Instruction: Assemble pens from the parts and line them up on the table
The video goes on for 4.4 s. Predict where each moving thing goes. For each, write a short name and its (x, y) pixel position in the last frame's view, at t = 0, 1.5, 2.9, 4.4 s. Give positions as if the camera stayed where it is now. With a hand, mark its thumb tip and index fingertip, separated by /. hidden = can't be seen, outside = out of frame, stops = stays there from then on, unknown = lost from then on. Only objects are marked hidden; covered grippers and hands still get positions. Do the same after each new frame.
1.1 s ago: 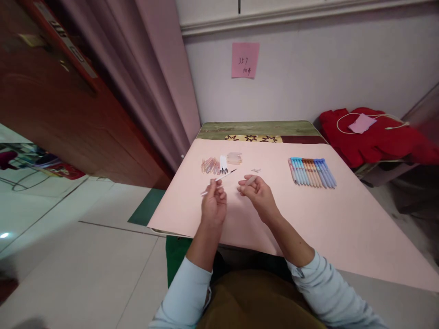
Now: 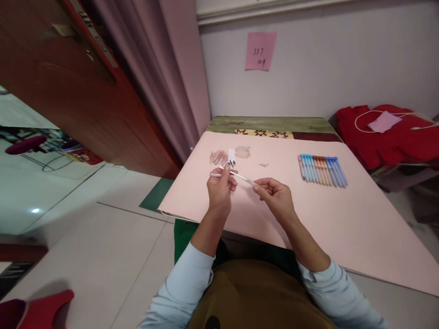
translucent pink pen barrel: (220, 175) (235, 166) (235, 164) (227, 178)
white pen refill with dark tip: (244, 179) (259, 172) (260, 171) (238, 179)
small metal pen spring: hidden hidden (265, 156) (240, 176)
left hand: (231, 165)/(228, 174) (238, 165)/(238, 165) (238, 165)/(238, 163) (233, 177)/(233, 177)
right hand: (254, 188)/(255, 185) (265, 160)/(264, 161) (269, 157)/(267, 155) (236, 179)/(240, 176)

